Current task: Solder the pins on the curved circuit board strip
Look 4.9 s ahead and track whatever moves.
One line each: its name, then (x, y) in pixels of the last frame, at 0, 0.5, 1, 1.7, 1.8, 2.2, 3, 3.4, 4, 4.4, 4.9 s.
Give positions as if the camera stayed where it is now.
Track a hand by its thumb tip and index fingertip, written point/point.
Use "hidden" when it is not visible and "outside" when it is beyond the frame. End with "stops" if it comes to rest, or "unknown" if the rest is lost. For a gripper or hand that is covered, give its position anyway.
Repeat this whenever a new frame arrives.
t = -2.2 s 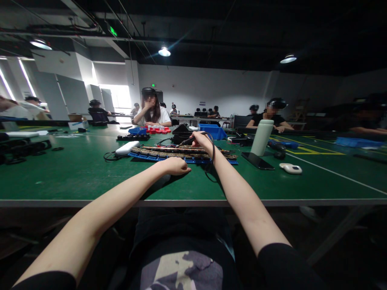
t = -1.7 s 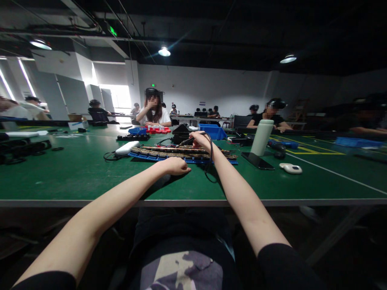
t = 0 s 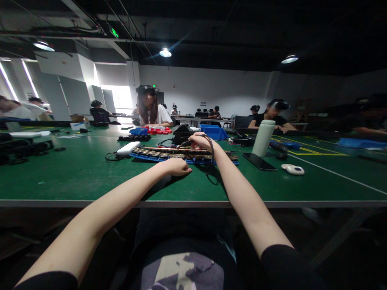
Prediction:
black corded soldering iron: (187, 143) (190, 147) (190, 146) (193, 141) (195, 140) (198, 141) (197, 144) stops
right hand: (188, 140)/(191, 141) (190, 146)/(192, 145) (192, 147)/(192, 146) (198, 137)/(199, 138) (199, 135)/(200, 138) (203, 134)/(199, 139) (202, 136)/(198, 141) (201, 136)/(198, 141) (200, 140)/(197, 142) stops

